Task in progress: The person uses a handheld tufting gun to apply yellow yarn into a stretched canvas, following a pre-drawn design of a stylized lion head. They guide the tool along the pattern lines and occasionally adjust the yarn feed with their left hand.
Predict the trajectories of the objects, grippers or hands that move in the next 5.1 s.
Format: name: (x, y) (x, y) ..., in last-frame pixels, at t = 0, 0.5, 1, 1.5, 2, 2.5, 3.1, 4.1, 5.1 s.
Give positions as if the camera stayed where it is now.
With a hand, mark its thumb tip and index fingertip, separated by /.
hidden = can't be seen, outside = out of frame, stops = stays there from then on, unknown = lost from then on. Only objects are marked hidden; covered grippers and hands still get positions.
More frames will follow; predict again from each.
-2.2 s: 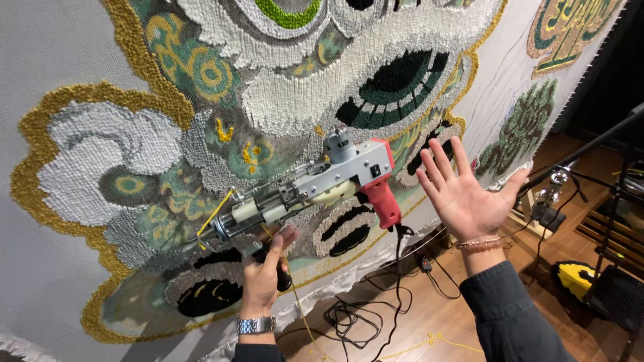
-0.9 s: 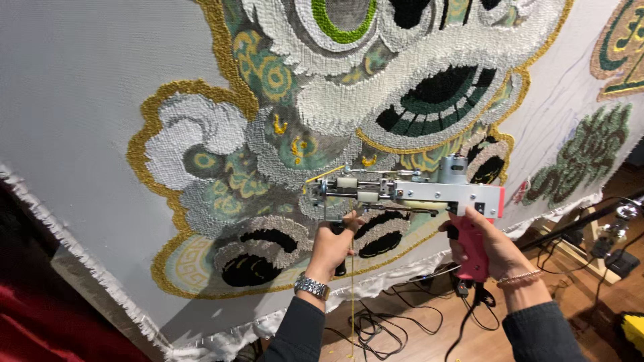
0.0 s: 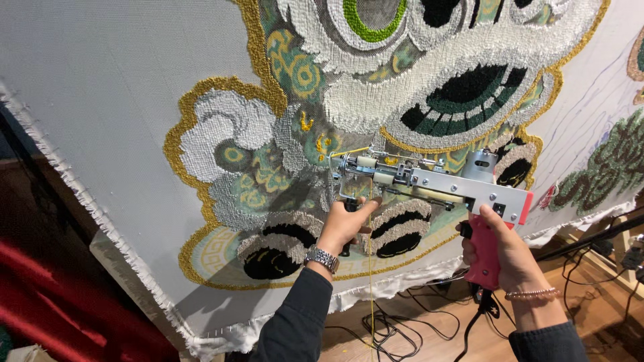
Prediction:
tufting gun with pink handle: (438, 187) (435, 183) (430, 180) (430, 180) (414, 173) (404, 178) (402, 174) (407, 175) (437, 189)
left hand: (375, 203)/(367, 207) (371, 196)/(365, 203) (368, 194)/(361, 196) (368, 195)/(361, 192) (347, 189)/(341, 198) (341, 182)/(331, 201) (338, 179)/(331, 199) (351, 179)/(343, 188) (370, 194)/(372, 196)
right hand: (485, 207)/(473, 222) (476, 205)/(469, 221) (470, 203)/(463, 219) (471, 203)/(465, 220) (444, 196)/(438, 208) (416, 209)/(409, 219) (411, 206)/(406, 220) (423, 210)/(411, 220) (474, 225)/(448, 234)

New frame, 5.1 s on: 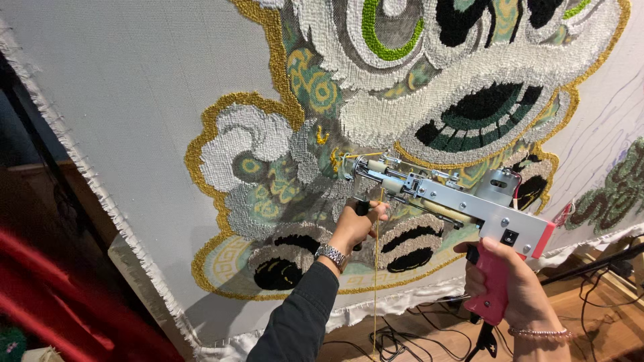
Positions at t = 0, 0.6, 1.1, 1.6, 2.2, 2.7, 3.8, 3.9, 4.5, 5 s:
tufting gun with pink handle: (451, 203) (443, 199) (423, 183) (416, 180) (415, 183) (442, 185) (472, 207) (471, 205) (456, 209) (447, 199)
left hand: (383, 206)/(385, 208) (376, 210)/(377, 212) (371, 192)/(369, 190) (362, 182)/(361, 181) (357, 183)/(355, 186) (383, 192)/(382, 188) (324, 159)/(320, 137) (325, 154)/(321, 135) (356, 204)/(354, 192) (380, 212)/(383, 216)
right hand: (490, 241)/(462, 250) (478, 235)/(452, 244) (444, 217)/(433, 226) (427, 213)/(422, 226) (430, 216)/(411, 227) (475, 221)/(453, 232) (513, 254)/(493, 258) (510, 253)/(491, 257) (494, 252)/(459, 259) (491, 237)/(468, 242)

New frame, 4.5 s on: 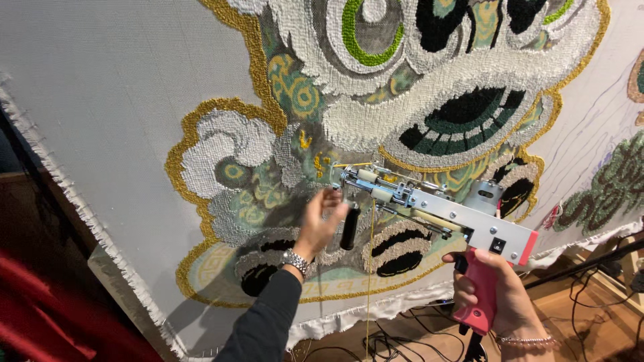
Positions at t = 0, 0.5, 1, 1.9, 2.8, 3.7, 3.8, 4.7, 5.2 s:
tufting gun with pink handle: (443, 209) (434, 200) (432, 199) (409, 185) (404, 188) (407, 187) (408, 186) (443, 205) (431, 202)
left hand: (344, 206)/(343, 193) (369, 214)/(372, 217) (367, 216)/(368, 219) (357, 197)/(356, 201) (350, 200)/(348, 208) (351, 194)/(348, 204) (353, 194)/(351, 196) (378, 211)/(379, 215) (371, 211)/(372, 216)
right hand: (480, 252)/(447, 259) (477, 237)/(454, 242) (471, 235)/(443, 245) (433, 219)/(417, 229) (422, 221)/(405, 229) (423, 221)/(413, 232) (426, 221)/(414, 232) (480, 246)/(451, 249) (466, 242)/(440, 248)

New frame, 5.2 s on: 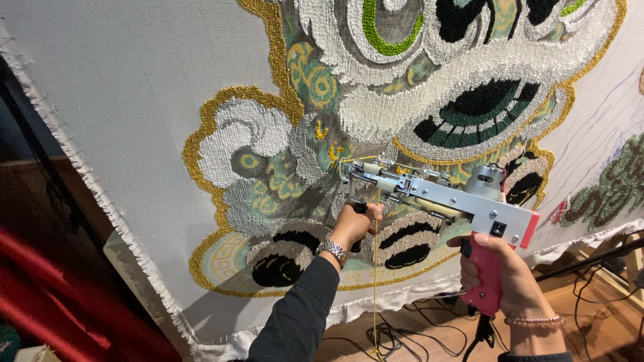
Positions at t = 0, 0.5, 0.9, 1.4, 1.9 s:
right hand: (480, 237)/(452, 243) (474, 234)/(449, 241) (486, 240)/(456, 246) (481, 240)/(452, 247) (467, 230)/(441, 238)

